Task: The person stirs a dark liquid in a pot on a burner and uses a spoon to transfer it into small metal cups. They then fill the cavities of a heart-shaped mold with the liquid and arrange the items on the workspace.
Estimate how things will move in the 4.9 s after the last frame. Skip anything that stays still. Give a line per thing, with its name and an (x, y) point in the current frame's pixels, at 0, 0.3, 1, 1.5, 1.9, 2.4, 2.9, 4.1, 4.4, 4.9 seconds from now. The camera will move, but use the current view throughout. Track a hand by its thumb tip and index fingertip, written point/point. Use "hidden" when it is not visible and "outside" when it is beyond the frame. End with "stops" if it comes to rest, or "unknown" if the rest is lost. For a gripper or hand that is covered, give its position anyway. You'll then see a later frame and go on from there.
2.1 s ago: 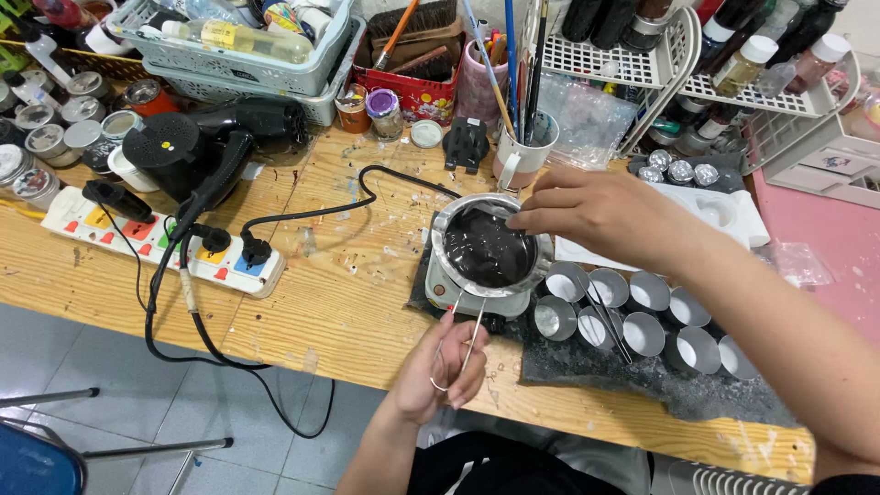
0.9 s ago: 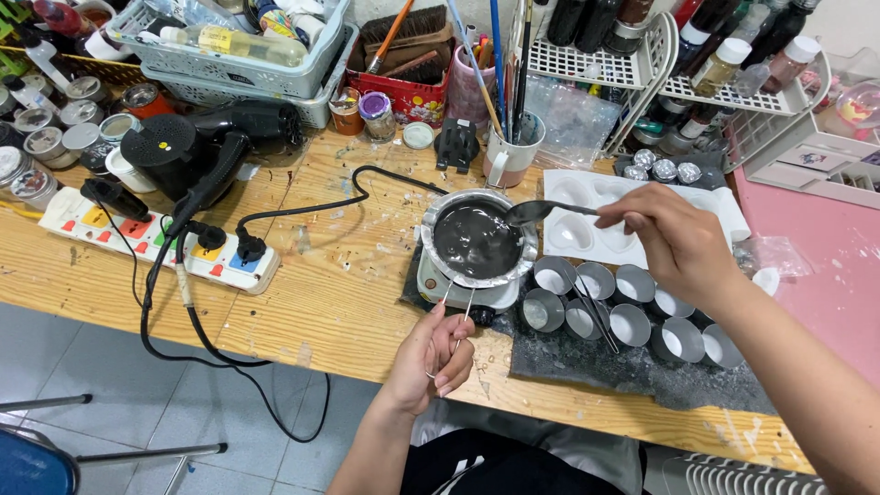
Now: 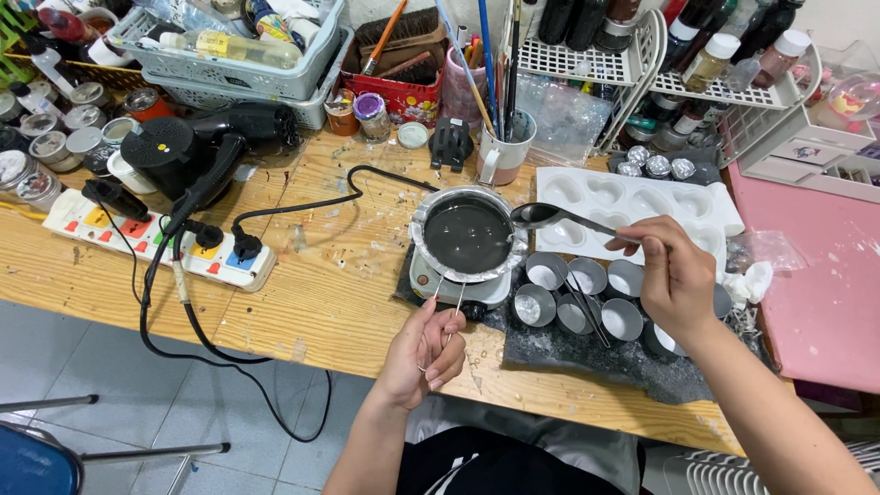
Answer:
metal spoon: (575, 220) (576, 221) (577, 218) (576, 225) (577, 233) (562, 249) (524, 229) (549, 238) (545, 245) (552, 246)
right hand: (643, 234)/(625, 231) (647, 242)/(628, 237) (652, 230)/(631, 228) (645, 237)/(624, 234) (643, 253)/(625, 249) (613, 278)/(605, 271) (567, 263)/(545, 243) (592, 274)/(576, 256) (590, 278)/(570, 262) (589, 280)/(577, 265)

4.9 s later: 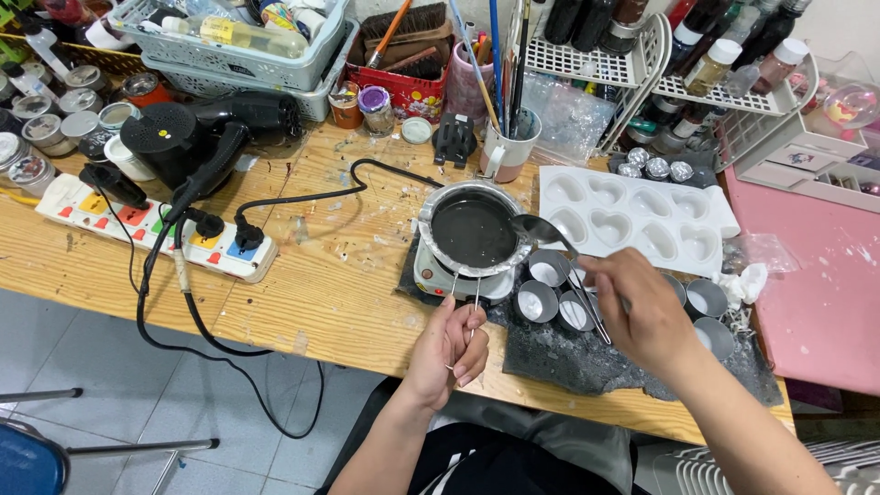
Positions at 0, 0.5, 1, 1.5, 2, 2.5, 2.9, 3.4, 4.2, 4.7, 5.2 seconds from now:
metal spoon: (561, 242) (526, 260) (575, 199) (507, 224) (462, 205) (510, 195) (468, 190) (470, 224) (466, 235) (460, 202) (467, 244)
left hand: (445, 293)/(470, 328) (457, 296)/(488, 330) (434, 292)/(463, 306) (436, 298)/(478, 314) (442, 293)/(469, 323) (405, 277)/(420, 276) (390, 246)/(406, 240) (384, 236)/(405, 228) (392, 233)/(405, 230) (392, 233)/(407, 229) (393, 231)/(406, 237)
right hand: (597, 276)/(586, 261) (555, 312)/(548, 296) (611, 209)/(597, 204) (498, 173)/(514, 174) (442, 161)/(462, 160) (499, 164)/(515, 167) (456, 165)/(466, 162) (468, 208)/(468, 205) (472, 220)/(462, 218) (450, 185)/(466, 179) (473, 241)/(460, 236)

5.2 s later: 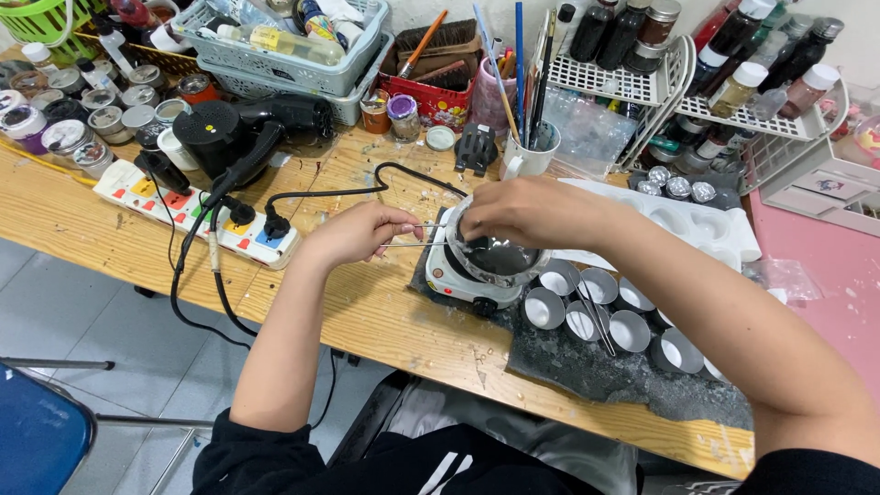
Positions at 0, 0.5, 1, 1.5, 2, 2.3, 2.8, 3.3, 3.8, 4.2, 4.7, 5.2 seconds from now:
small metal melting pot with wire handle: (495, 247) (496, 237) (496, 238) (496, 236) (494, 227) (489, 228) stops
metal spoon: (476, 242) (492, 196) (485, 240) (476, 229) (518, 203) (535, 212) (513, 210) (493, 190) (496, 183) (515, 186) (527, 215) (540, 202)
left hand: (409, 228)/(421, 235) (404, 233)/(420, 236) (410, 229)/(421, 234) (408, 235)/(420, 236) (418, 268)/(431, 270) (435, 293)/(451, 294) (471, 289)/(502, 326) (476, 276)/(480, 318) (482, 279)/(488, 318) (482, 278)/(486, 317) (478, 278)/(485, 319) (487, 278)/(501, 319)
right hand: (482, 239)/(469, 234) (484, 174)/(495, 173) (488, 231)/(482, 227) (478, 226)/(471, 221) (521, 201)/(523, 194) (545, 184)/(540, 202) (527, 207)/(522, 199) (541, 192)/(509, 189) (547, 192)/(516, 187) (557, 198)/(535, 186) (558, 224)/(552, 215) (547, 190)/(559, 187)

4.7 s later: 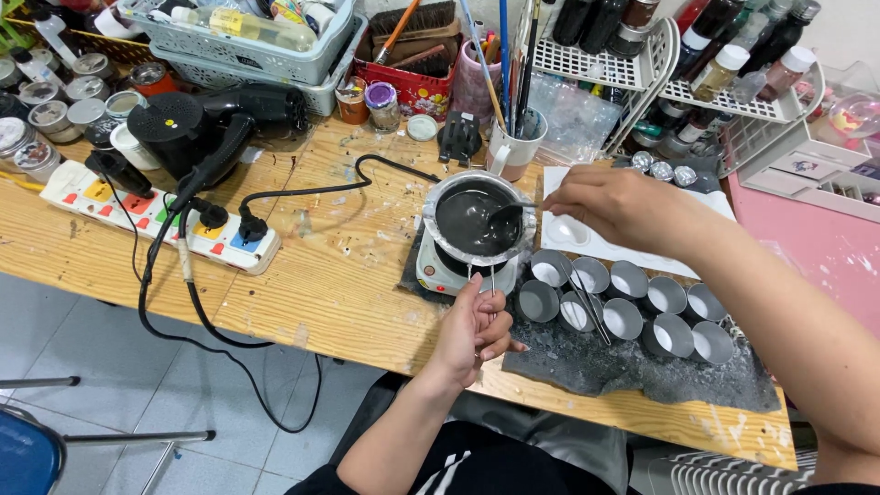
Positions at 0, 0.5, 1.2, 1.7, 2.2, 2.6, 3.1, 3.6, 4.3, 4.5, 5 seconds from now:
metal spoon: (525, 208) (537, 194) (458, 213) (492, 172) (506, 172) (494, 174) (528, 165) (501, 192) (503, 182) (513, 170) (508, 171)
left hand: (474, 274)/(483, 315) (483, 272)/(500, 314) (486, 274)/(497, 315) (467, 272)/(468, 315) stops
right hand: (558, 216)/(550, 207) (545, 181)/(557, 178) (450, 197)/(455, 191) (525, 163)/(519, 168) (545, 166)/(536, 166) (538, 167)/(526, 166) (572, 160)/(563, 161) (527, 184)/(526, 188) (546, 176)/(537, 176) (558, 169)/(547, 168) (549, 172)/(536, 169)

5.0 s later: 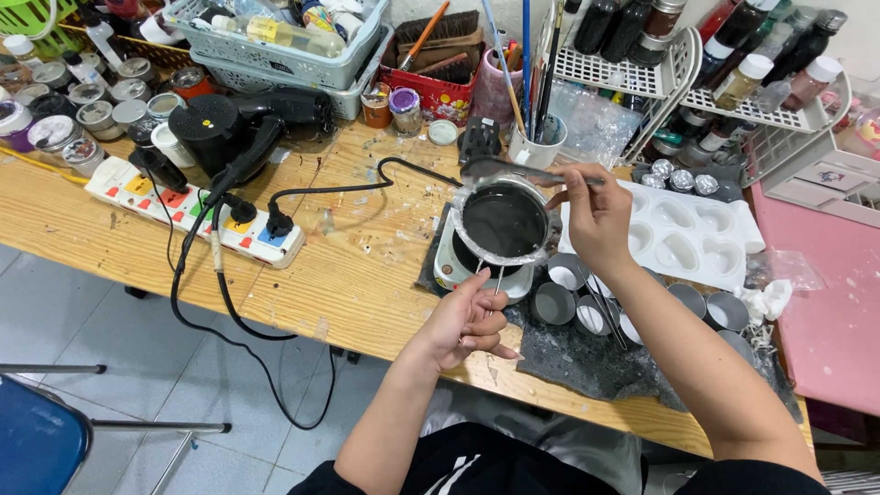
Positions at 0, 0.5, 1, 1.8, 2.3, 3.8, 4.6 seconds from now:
metal spoon: (528, 172) (525, 183) (549, 175) (505, 179) (500, 248) (594, 208) (611, 216)
left hand: (484, 268)/(482, 307) (484, 268)/(483, 308) (483, 268)/(483, 307) (483, 266)/(478, 306) (482, 267)/(478, 306) (461, 272)/(476, 304) (460, 270)/(472, 301)
right hand: (569, 173)/(556, 170) (569, 183)/(557, 182) (596, 173)/(584, 173) (508, 166)/(510, 159) (529, 250)/(515, 242) (641, 211)/(626, 209) (663, 234)/(644, 228)

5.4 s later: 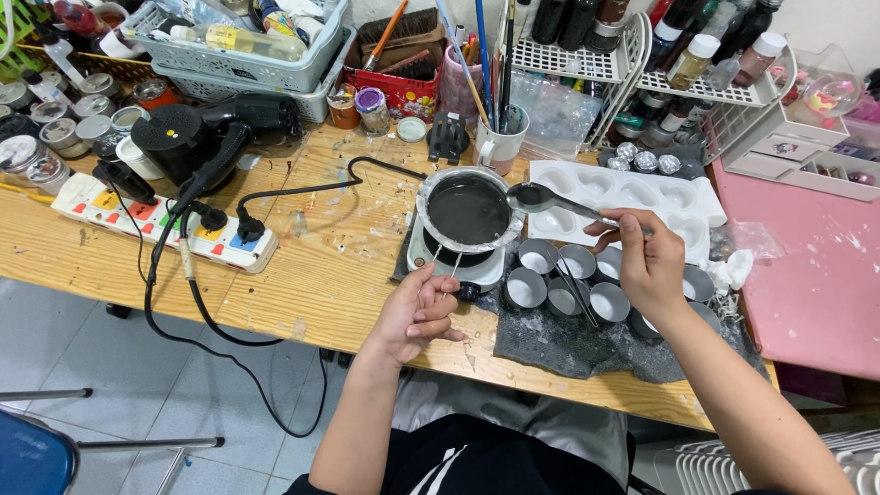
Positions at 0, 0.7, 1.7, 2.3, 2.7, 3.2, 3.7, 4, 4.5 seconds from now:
metal spoon: (575, 208) (577, 226) (549, 230) (552, 228) (525, 204) (485, 230) (518, 183) (503, 201) (447, 194)
left hand: (430, 262)/(445, 291) (437, 264)/(452, 294) (445, 269)/(466, 297) (445, 270)/(466, 299) (443, 271)/(468, 300) (446, 276)/(471, 305) (424, 264)/(448, 275) (392, 229)/(402, 233) (392, 205)/(400, 210)
right hand: (624, 220)/(605, 215) (620, 244)/(607, 236) (599, 249)/(582, 240) (596, 252)/(581, 242) (568, 230)/(550, 219) (496, 243)/(503, 237) (531, 166)/(533, 167) (491, 152)/(506, 158) (436, 175)/(444, 171)

